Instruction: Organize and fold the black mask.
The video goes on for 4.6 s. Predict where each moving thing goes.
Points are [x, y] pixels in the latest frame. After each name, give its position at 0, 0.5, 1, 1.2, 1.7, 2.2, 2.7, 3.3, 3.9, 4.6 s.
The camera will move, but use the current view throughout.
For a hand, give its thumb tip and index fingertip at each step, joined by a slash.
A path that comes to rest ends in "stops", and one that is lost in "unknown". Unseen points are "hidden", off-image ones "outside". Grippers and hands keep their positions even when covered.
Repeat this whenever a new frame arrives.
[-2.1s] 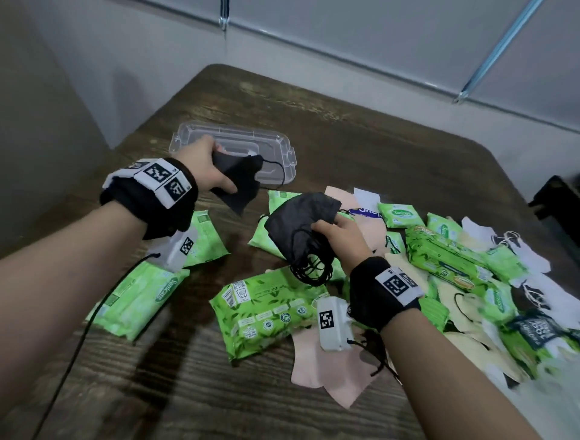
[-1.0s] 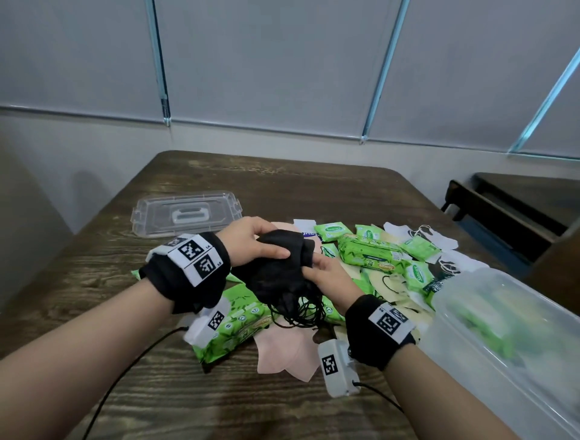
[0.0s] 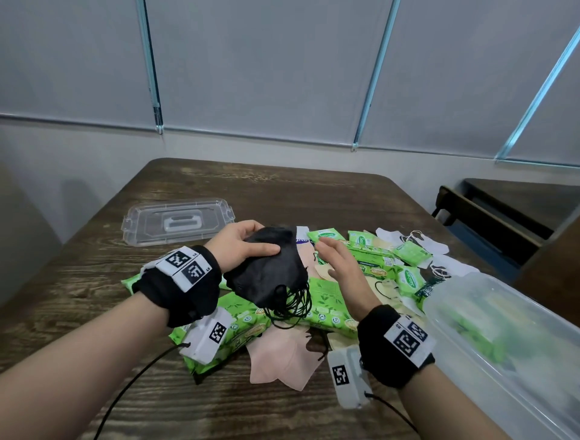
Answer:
stack of black masks: [270, 270] [290, 265] [288, 258] [285, 260] [266, 241] [263, 241] [291, 256] [348, 258] [449, 258] [498, 305]
left hand: [277, 248]/[270, 239] [286, 304]/[290, 232] [274, 277]/[279, 238] [292, 273]/[286, 246] [259, 241]/[262, 224] [260, 242]/[265, 226] [294, 251]/[297, 237] [318, 281]/[323, 244] [413, 257]/[422, 242] [464, 299]/[458, 287]
right hand: [313, 244]/[311, 237] [302, 237]/[293, 235] [289, 246]/[289, 232] [288, 251]/[285, 233] [302, 263]/[299, 262] [299, 238]/[302, 222] [291, 223]/[285, 224] [339, 228]/[337, 227] [440, 265]/[436, 264] [498, 323]/[503, 324]

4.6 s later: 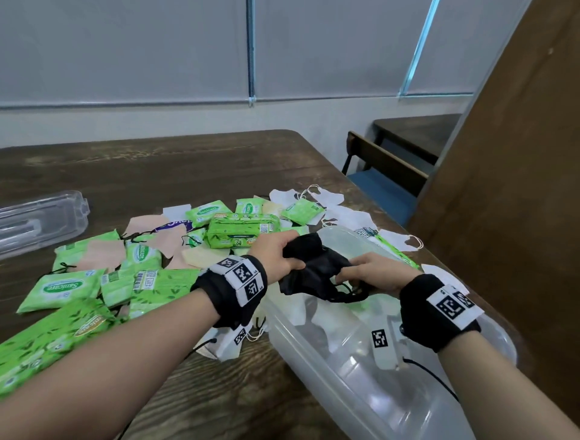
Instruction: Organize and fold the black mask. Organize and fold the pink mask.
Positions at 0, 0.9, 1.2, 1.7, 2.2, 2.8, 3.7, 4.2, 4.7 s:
stack of black masks: [314, 269] [305, 289] [308, 331] [311, 383] [314, 394] [312, 385] [309, 372] stops
pink mask stack: [101, 255] [101, 255] [101, 255] [101, 255] [101, 255] [101, 255] [101, 255] [106, 252] [114, 256]
clear plastic storage box: [381, 349] [381, 349] [381, 349] [345, 329] [349, 326] [349, 327] [346, 310] [324, 297] [310, 293]
left hand: [304, 263]/[299, 251] [300, 294]/[304, 263] [306, 278]/[299, 252] [277, 256]/[285, 240] [264, 256]/[280, 225] [267, 255]/[280, 224] [138, 263]/[144, 264] [107, 263]/[97, 252] [123, 266]/[120, 261]
right hand: [335, 281]/[338, 281] [303, 287]/[299, 268] [312, 325]/[307, 317] [313, 368]/[311, 362] [311, 393]/[305, 364] [315, 364]/[311, 344] [229, 289]/[242, 268] [233, 294]/[229, 267] [195, 293]/[190, 258]

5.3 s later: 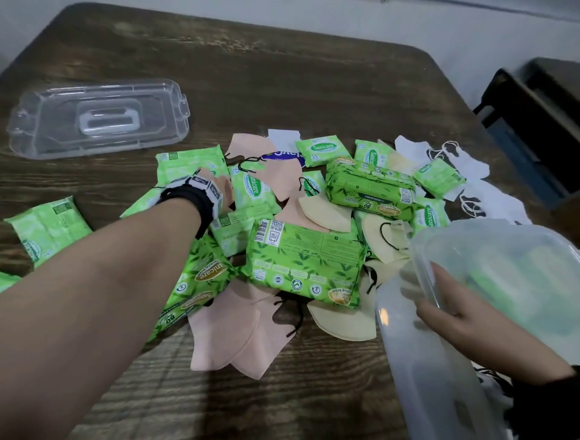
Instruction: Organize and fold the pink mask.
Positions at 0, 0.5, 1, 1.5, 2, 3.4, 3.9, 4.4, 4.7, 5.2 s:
pink mask stack: [217, 185] [225, 177] [280, 279] [266, 249] [297, 316] [313, 334] [307, 326] [327, 323] [332, 316] [313, 299]
pink mask: [222, 334] [222, 334] [222, 334] [222, 334] [222, 334] [243, 347] [289, 330] hidden hidden hidden
clear plastic storage box: [494, 327] [509, 332] stops
left hand: [223, 210]/[215, 204] [232, 164]/[227, 172] [293, 226]/[295, 243] [277, 279]/[276, 248] [295, 275]/[293, 260] [252, 333]/[244, 327] [312, 354]/[305, 317] [343, 313]/[321, 313] [348, 292]/[319, 273] [256, 330]/[251, 310]
right hand: [412, 300]/[397, 271] [393, 298]/[402, 269] [259, 277]/[286, 252] [290, 252]/[320, 262] [302, 296]/[295, 289] [337, 307]/[334, 325] [330, 287]/[325, 313] [363, 265]/[333, 290] [338, 284]/[331, 285] [328, 276]/[320, 268]

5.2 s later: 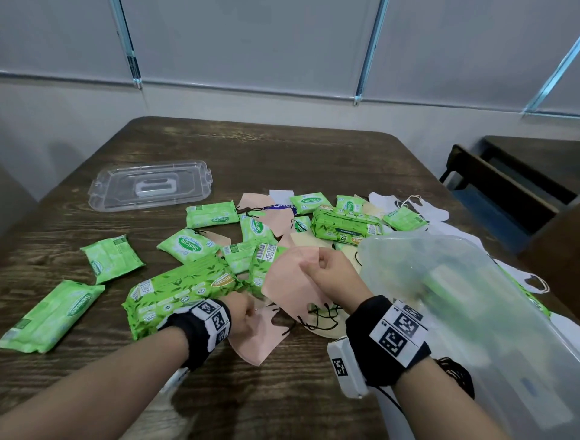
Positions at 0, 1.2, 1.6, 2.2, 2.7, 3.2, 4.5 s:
pink mask stack: [292, 283] [292, 284] [292, 271] [286, 266] [279, 269] [278, 263] [288, 243]
pink mask: [260, 334] [271, 253] hidden hidden hidden hidden hidden
pink mask: hidden [254, 301] [254, 301] [254, 301] [256, 300] [258, 295] [272, 232]
left hand: [254, 323]/[251, 312] [297, 249]/[288, 235] [300, 240]/[290, 245] [256, 277]/[259, 280] [250, 311]/[248, 296] [243, 301]/[244, 294] [286, 224]/[286, 222]
right hand: [300, 262]/[296, 261] [302, 256]/[293, 254] [309, 242]/[293, 247] [294, 248]/[288, 248] [288, 249]/[284, 251] [287, 246]/[284, 248] [299, 223]/[289, 225]

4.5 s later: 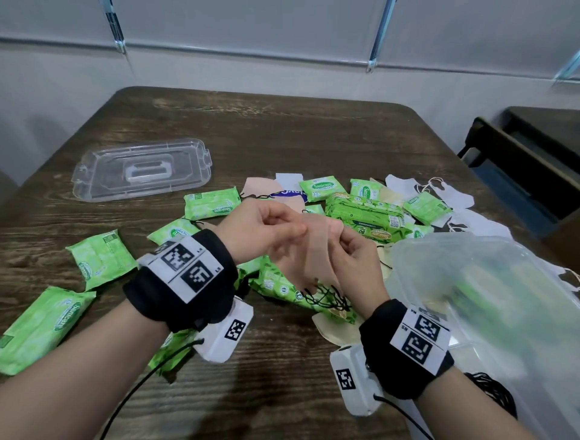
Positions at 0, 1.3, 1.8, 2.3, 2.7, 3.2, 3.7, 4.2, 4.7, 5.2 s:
pink mask stack: [310, 254] [298, 262] [300, 258] [304, 256] [304, 258] [308, 253] [313, 248] [306, 239] [314, 247] [316, 245]
pink mask: hidden [225, 235] [228, 231] [229, 198] [261, 202] hidden hidden hidden hidden hidden
left hand: [308, 232]/[308, 229] [225, 237]/[236, 222] [222, 227]/[221, 229] [215, 185]/[226, 181] [242, 187]/[240, 192] [299, 235]/[291, 224] [299, 225]/[297, 218] [289, 218]/[290, 222] [309, 220]/[299, 221] [297, 211]/[289, 232]
right hand: [321, 227]/[309, 231] [311, 244]/[305, 242] [312, 242]/[308, 238] [318, 241]/[309, 239] [315, 241]/[306, 238] [330, 227]/[309, 234] [340, 217]/[306, 227] [330, 223]/[309, 222] [331, 225]/[315, 226] [340, 217]/[312, 217]

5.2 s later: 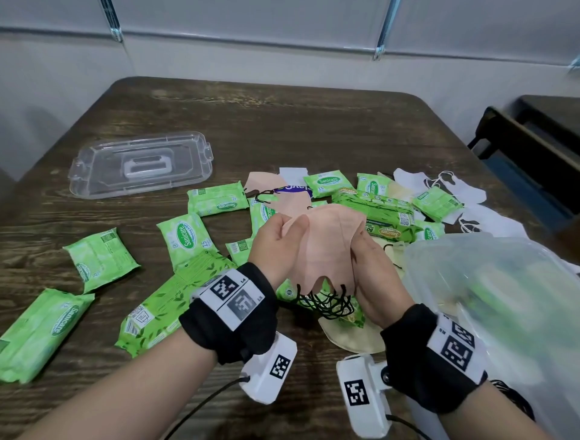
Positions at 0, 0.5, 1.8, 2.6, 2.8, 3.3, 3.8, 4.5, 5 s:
pink mask stack: [324, 249] [313, 270] [361, 234] [363, 229] [356, 230] [322, 235] [315, 249] [327, 253] [333, 246]
pink mask: hidden hidden [305, 235] [309, 241] [290, 224] [272, 215] [310, 244] hidden hidden
left hand: [304, 212]/[296, 234] [324, 268]/[323, 242] [290, 226]/[290, 230] [295, 242]/[288, 245] [284, 214]/[275, 213] [309, 211]/[313, 188] [346, 208]/[333, 206] [297, 221]/[296, 217] [296, 230]/[292, 220]
right hand: [351, 218]/[320, 218] [313, 267]/[308, 254] [358, 243]/[363, 222] [362, 230]/[364, 218] [358, 227]/[355, 221] [336, 232]/[336, 244] [326, 232]/[319, 244] [341, 241]/[336, 235] [349, 235]/[344, 229]

